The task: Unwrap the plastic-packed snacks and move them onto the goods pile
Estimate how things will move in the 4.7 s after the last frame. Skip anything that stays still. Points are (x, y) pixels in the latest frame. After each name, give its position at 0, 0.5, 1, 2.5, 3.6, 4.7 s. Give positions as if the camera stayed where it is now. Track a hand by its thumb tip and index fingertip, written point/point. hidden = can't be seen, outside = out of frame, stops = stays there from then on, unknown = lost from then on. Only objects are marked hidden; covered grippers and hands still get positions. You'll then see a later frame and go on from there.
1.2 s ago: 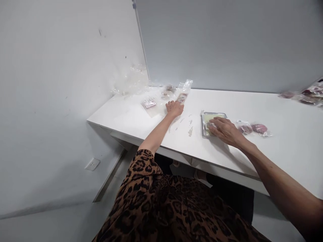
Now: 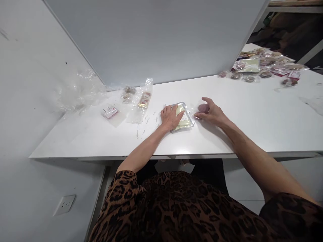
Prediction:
green and silver foil pouches: (182, 117) (181, 120) (178, 118) (177, 119) (198, 103) (247, 71)
round purple snack packet: (204, 108) (205, 104) (206, 99) hidden hidden hidden
left hand: (182, 111)/(178, 106) (182, 117)/(190, 109) (191, 121)/(192, 118) (192, 124)/(191, 120) (161, 96)/(159, 95) (169, 106)/(168, 104)
right hand: (193, 115)/(200, 99) (195, 123)/(191, 111) (199, 100)/(200, 98) unknown

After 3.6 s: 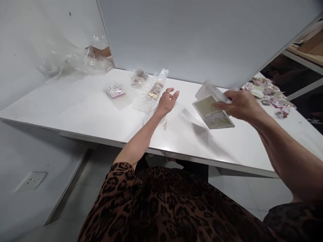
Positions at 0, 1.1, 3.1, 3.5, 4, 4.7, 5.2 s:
green and silver foil pouches: (213, 109) (256, 95) stops
gold snack packets: (155, 91) (155, 91) (181, 104) (191, 109) (183, 106) (217, 96) (247, 113)
plain clear plastic bag: (153, 93) (153, 93) (183, 118) (182, 123) (180, 120) (184, 118) (185, 114)
left hand: (178, 91)/(175, 89) (181, 104)/(180, 101) (172, 102)/(171, 103) (181, 98)/(173, 87) (179, 98)/(167, 83) (176, 101)/(164, 87) (174, 103)/(173, 99)

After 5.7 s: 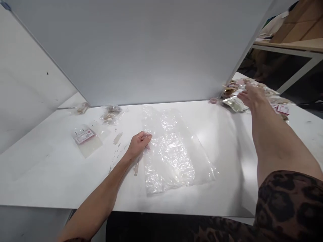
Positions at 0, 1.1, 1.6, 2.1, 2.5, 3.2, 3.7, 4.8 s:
plain clear plastic bag: (174, 149) (91, 117) (7, 159) stops
red and white snack packs: (84, 135) (84, 135) (84, 135) (111, 140) (160, 147) (157, 143) (162, 145) (167, 140)
clear plastic bag with printed marks: (87, 141) (87, 141) (87, 141) (118, 145) (162, 157) (172, 148) (183, 146) (179, 144)
left hand: (154, 136)/(150, 140) (39, 141)/(42, 141) (63, 145)/(66, 149) (113, 145)/(111, 145) (155, 151)/(147, 153) (148, 135)/(148, 131) (132, 146)/(130, 150) (170, 146)/(165, 139)

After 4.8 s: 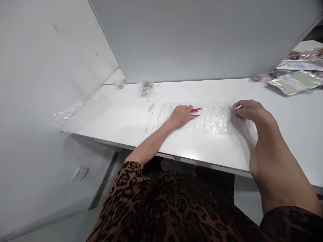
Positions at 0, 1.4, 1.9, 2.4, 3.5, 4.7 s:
red and white snack packs: (194, 112) (191, 111) (191, 111) (191, 111) (231, 98) (293, 59)

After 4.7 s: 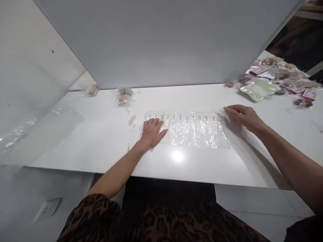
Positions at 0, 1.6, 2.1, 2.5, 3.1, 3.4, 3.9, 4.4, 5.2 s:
plain clear plastic bag: (38, 131) (38, 131) (38, 131) (38, 131) (38, 131) (38, 131) (35, 142) (59, 110) (70, 100)
clear plastic bag with printed marks: (186, 130) outside (50, 133) (39, 138) (36, 138) (36, 138) (37, 137) (55, 110) (73, 102)
wrapped pink and tan snacks: (93, 91) (93, 91) (93, 91) (93, 91) (95, 98) (103, 114) (109, 117) stops
wrapped dark purple snacks: (125, 92) (125, 92) (125, 92) (125, 92) (125, 92) (125, 92) (125, 92) (125, 92) (132, 97)
wrapped golden brown snacks: (123, 100) (123, 100) (123, 100) (123, 100) (123, 100) (123, 100) (123, 100) (123, 100) (133, 105)
left hand: (165, 130)/(163, 125) (12, 134)/outside (73, 129)/(60, 132) (79, 111)/(67, 110) (106, 102)/(100, 101) (115, 126)/(113, 122) (60, 139)/(49, 140) (62, 105)/(61, 106) (134, 100)/(131, 94)
right hand: (224, 108)/(228, 110) (140, 146)/(143, 134) (141, 150)/(144, 144) (142, 151)/(142, 148) (144, 148)/(141, 147) (142, 147)/(142, 147) (144, 149)/(143, 146) (142, 148)/(142, 147) (139, 146)/(139, 147)

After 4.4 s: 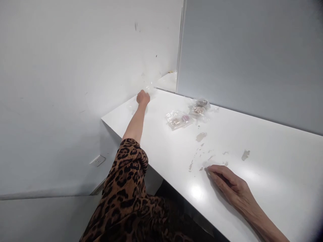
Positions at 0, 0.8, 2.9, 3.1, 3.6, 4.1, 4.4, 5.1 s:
plain clear plastic bag: (145, 95) (164, 93) stops
clear plastic bag with printed marks: (145, 95) (164, 95) stops
wrapped dark purple snacks: (202, 104) (210, 109) outside outside (284, 170) (313, 181) (317, 191) (264, 165)
wrapped golden brown snacks: (198, 110) (206, 118) (223, 128) stops
left hand: (149, 93)/(146, 93) (211, 113)/(209, 105) (316, 228)/(308, 192) outside/(311, 194) (263, 151)/(278, 156) (261, 146)/(278, 153) outside (239, 140)/(247, 139)

